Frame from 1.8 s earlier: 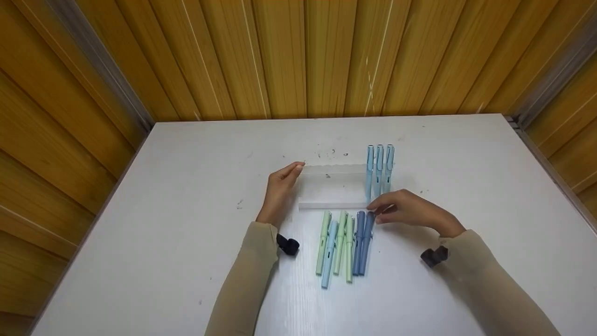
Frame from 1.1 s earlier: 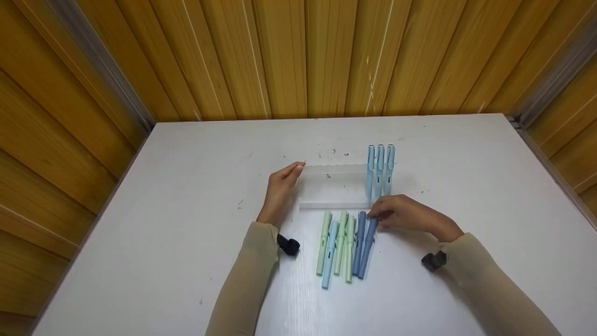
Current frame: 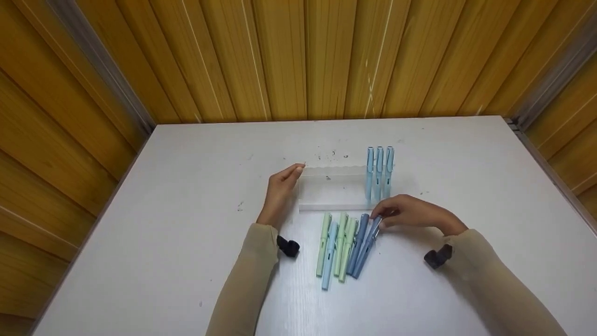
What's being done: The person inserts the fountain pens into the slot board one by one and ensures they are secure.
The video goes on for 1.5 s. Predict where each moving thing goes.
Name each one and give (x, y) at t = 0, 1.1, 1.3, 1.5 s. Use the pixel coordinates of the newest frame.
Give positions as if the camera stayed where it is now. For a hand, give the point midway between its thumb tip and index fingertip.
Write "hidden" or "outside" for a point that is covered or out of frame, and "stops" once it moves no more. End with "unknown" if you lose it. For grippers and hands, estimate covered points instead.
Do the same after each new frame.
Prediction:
dark blue fountain pen: (368, 247) (372, 229) (374, 227) (376, 223)
right hand: (380, 227) (382, 201) (382, 199) (382, 195)

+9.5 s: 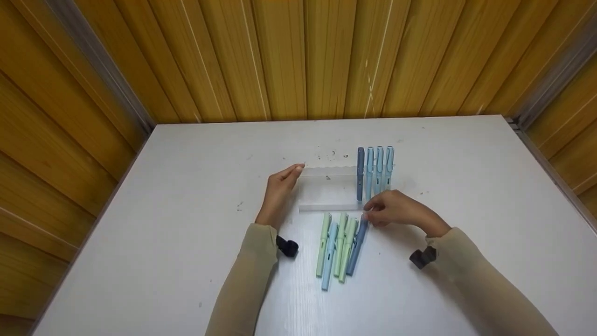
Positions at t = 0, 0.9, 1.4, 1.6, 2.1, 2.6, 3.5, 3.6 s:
dark blue fountain pen: (357, 245) (360, 251) (367, 253) (369, 252) (378, 250) (381, 246) (378, 236) (377, 234)
right hand: (369, 218) (363, 227) (362, 230) (363, 230) (363, 231) (367, 225) (364, 212) (364, 210)

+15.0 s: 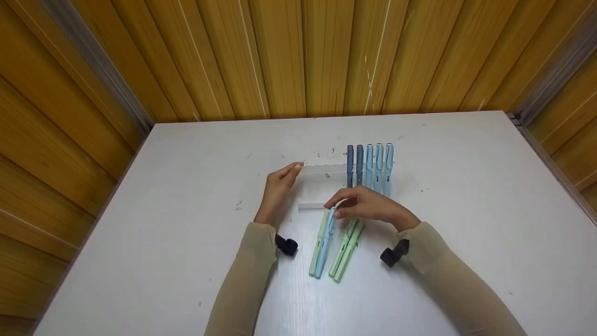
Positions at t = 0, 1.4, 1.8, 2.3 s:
light blue fountain pen: (326, 243) (336, 208) (340, 197) (343, 185)
right hand: (334, 215) (345, 181) (345, 171) (348, 160)

